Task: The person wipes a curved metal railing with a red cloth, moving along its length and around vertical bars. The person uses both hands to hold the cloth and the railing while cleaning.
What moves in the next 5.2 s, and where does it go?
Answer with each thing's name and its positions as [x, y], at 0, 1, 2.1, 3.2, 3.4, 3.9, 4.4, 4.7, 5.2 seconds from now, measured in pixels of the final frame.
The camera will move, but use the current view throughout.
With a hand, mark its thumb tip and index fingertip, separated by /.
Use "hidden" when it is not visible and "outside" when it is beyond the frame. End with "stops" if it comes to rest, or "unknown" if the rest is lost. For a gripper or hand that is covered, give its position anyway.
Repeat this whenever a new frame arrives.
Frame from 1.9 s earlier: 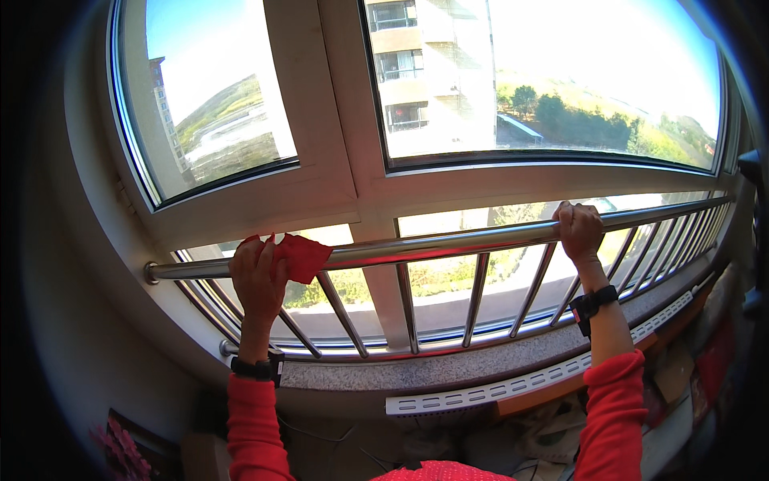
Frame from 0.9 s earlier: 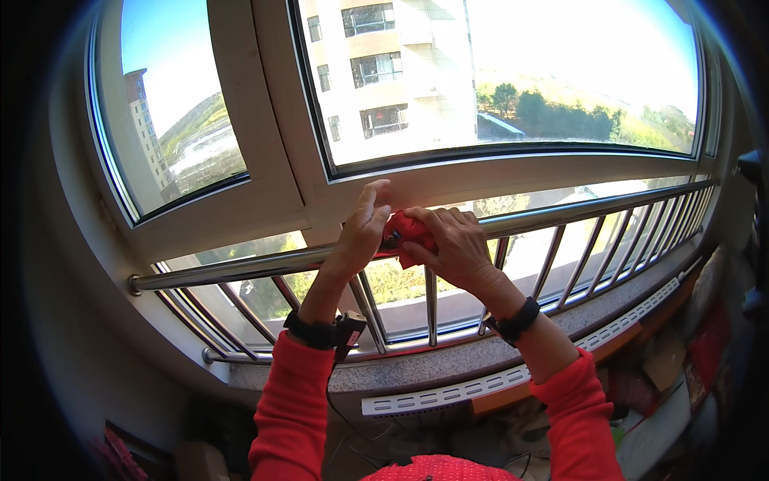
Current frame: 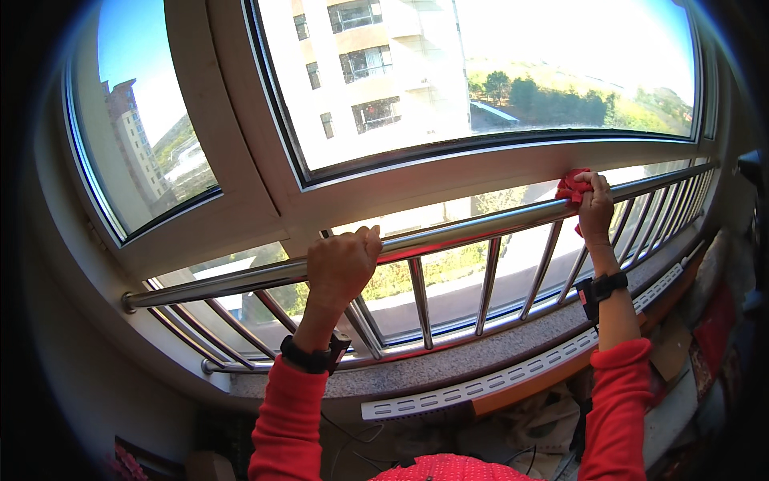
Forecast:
red cloth: [574, 189] [613, 179] [519, 201] [615, 176] [614, 176] [549, 190] [563, 188] [600, 177] [624, 173]
left hand: [376, 231]/[362, 247] [358, 236]/[348, 254] [372, 231]/[361, 246] [343, 234]/[331, 246] [344, 233]/[329, 244] [357, 228]/[348, 242] [352, 232]/[339, 240] [344, 231]/[333, 241] [342, 231]/[332, 241]
right hand: [588, 188]/[577, 178] [620, 174]/[622, 166] [521, 203]/[528, 196] [622, 168]/[622, 163] [619, 171]/[620, 165] [552, 189]/[556, 182] [573, 185]/[574, 181] [610, 173]/[609, 170] [629, 167]/[635, 159]

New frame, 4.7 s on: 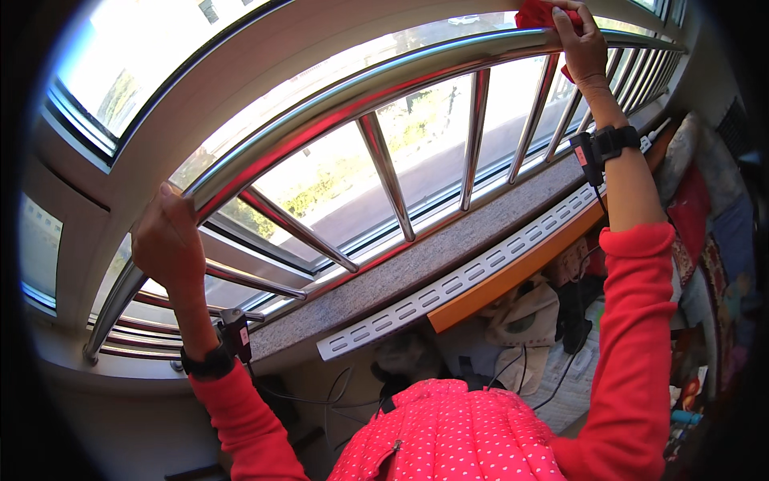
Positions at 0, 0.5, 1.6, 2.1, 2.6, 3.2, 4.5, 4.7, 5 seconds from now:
red cloth: [543, 16] [578, 18] [545, 99] [515, 164] [510, 142] [484, 122] [458, 206] [462, 189] [458, 147]
left hand: [165, 191]/[175, 201] [163, 192]/[174, 201] [163, 193]/[168, 202] [166, 192]/[172, 200] [169, 187]/[176, 197] [172, 188]/[182, 204] [164, 197]/[167, 197] [175, 209]/[167, 185] [182, 212]/[169, 206]
right hand: [559, 11]/[557, 8] [586, 11]/[593, 3] [526, 103]/[553, 100] [502, 167]/[529, 161] [516, 121]/[522, 113] [466, 96]/[486, 63] [452, 203]/[468, 184] [452, 181]/[472, 164] [444, 143]/[470, 120]

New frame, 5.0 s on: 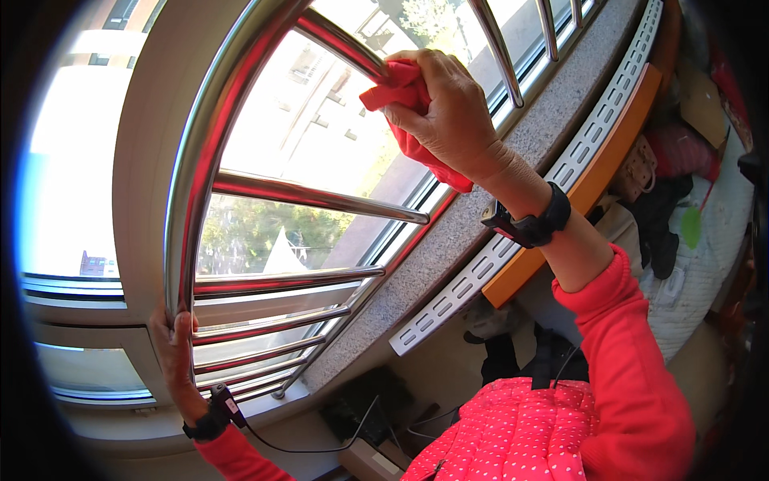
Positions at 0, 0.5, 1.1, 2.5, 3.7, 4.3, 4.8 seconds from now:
red cloth: [406, 106] [460, 160] [327, 225] [299, 192] [381, 206] outside [492, 81]
left hand: [184, 309]/[184, 299] [185, 306]/[186, 305] [187, 298]/[185, 291] [190, 293]/[186, 293] [190, 292]/[185, 294] [194, 290]/[185, 293] [197, 293]/[185, 298]
right hand: [388, 110]/[400, 67] [457, 162]/[466, 135] [314, 227]/[307, 179] [305, 211]/[308, 167] [377, 220]/[384, 189] outside [492, 79]/[498, 51]

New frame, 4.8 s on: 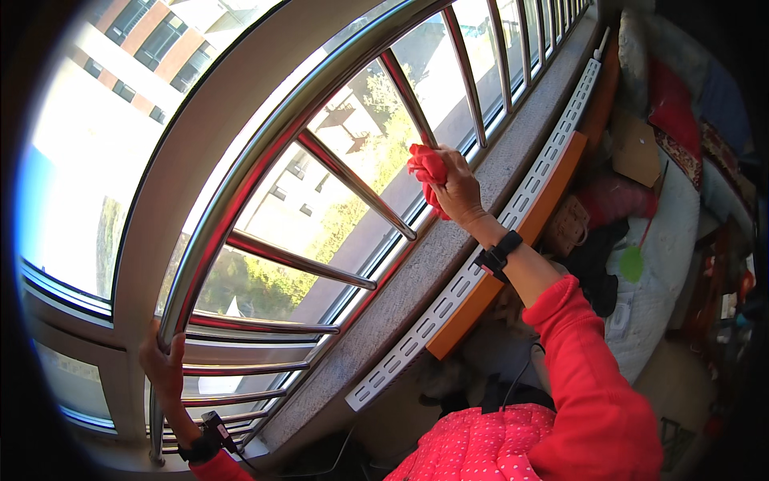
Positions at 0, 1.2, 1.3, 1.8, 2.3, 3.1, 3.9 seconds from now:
red cloth: [428, 172] [476, 153] [474, 166] [466, 168] [449, 220] [412, 300] [395, 263]
left hand: [180, 330]/[166, 334] [168, 342]/[150, 325] [168, 342]/[150, 326] [167, 337]/[149, 324] [175, 330]/[156, 320] [185, 322]/[164, 319] [190, 322]/[163, 313]
right hand: [428, 171]/[433, 147] [475, 161]/[482, 148] [474, 179]/[481, 164] [472, 165]/[469, 150] [451, 228]/[456, 203] [417, 293]/[406, 269] [404, 270]/[397, 244]

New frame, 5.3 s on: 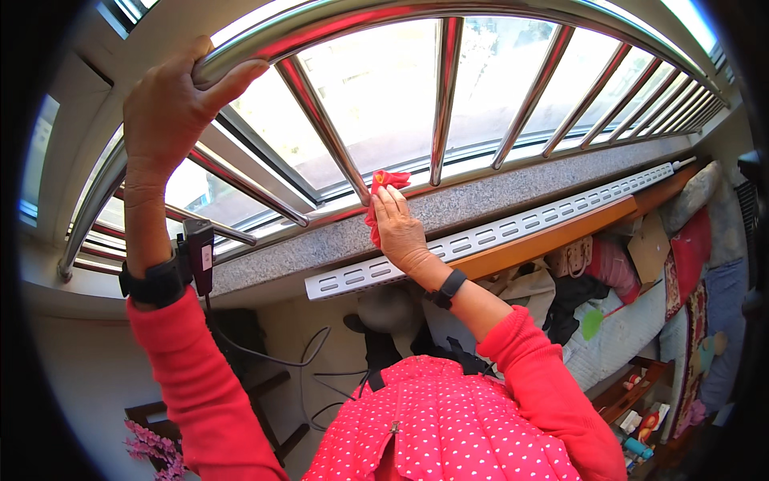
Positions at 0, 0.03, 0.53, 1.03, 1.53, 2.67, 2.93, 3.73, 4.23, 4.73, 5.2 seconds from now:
red cloth: [382, 198] [382, 200] [395, 208] [450, 225] [510, 184] [384, 264] [351, 204] [357, 216] [318, 219] [290, 237] [285, 211]
left hand: [259, 79]/[208, 60] [259, 78]/[208, 61] [268, 76]/[216, 53] [261, 78]/[208, 68] [249, 75]/[205, 70] [387, 243]/[387, 205] [361, 207]/[353, 186] [374, 214]/[364, 189] [327, 249]/[332, 226] [288, 236]/[278, 221] [302, 231]/[299, 213]
right hand: [390, 215]/[385, 189] [384, 218]/[377, 193] [398, 215]/[395, 187] [464, 220]/[457, 197] [518, 175]/[516, 160] [409, 225]/[401, 204] outside outside outside outside outside

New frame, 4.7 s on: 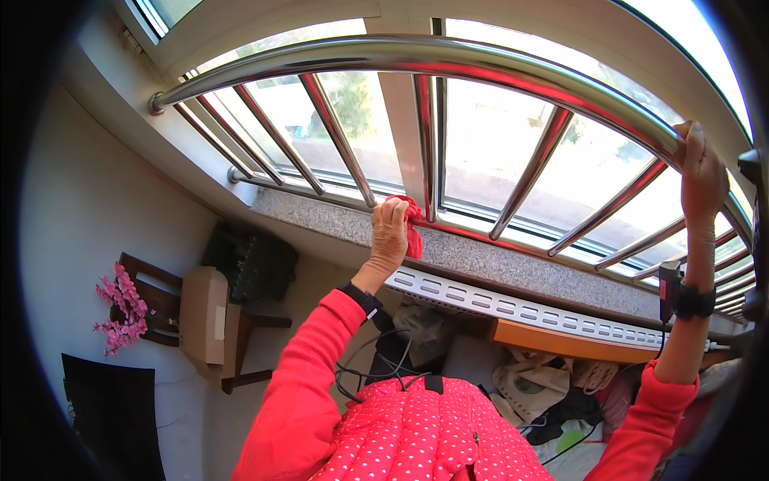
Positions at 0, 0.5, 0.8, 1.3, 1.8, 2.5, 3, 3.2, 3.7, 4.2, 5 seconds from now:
red cloth: [408, 221] [414, 196] [378, 210] [353, 195] [352, 194] [307, 184] [276, 184] [249, 196] [245, 172] [260, 190] [308, 204]
left hand: [406, 219]/[409, 201] [417, 222]/[425, 206] [376, 234]/[382, 217] [356, 200]/[355, 187] [350, 215]/[356, 199] [308, 206]/[307, 190] [276, 194]/[277, 181] [248, 198]/[245, 188] [253, 182]/[256, 170] [257, 181]/[252, 175] [298, 196]/[286, 186]
right hand: [692, 125]/[679, 127] [697, 132]/[683, 128] [694, 132]/[682, 130] [693, 150]/[690, 135] [705, 142]/[703, 151] [721, 150]/[713, 161] [725, 159]/[716, 164] [723, 159]/[715, 160] [731, 168]/[720, 173] [726, 167]/[720, 167] [705, 155]/[705, 146]

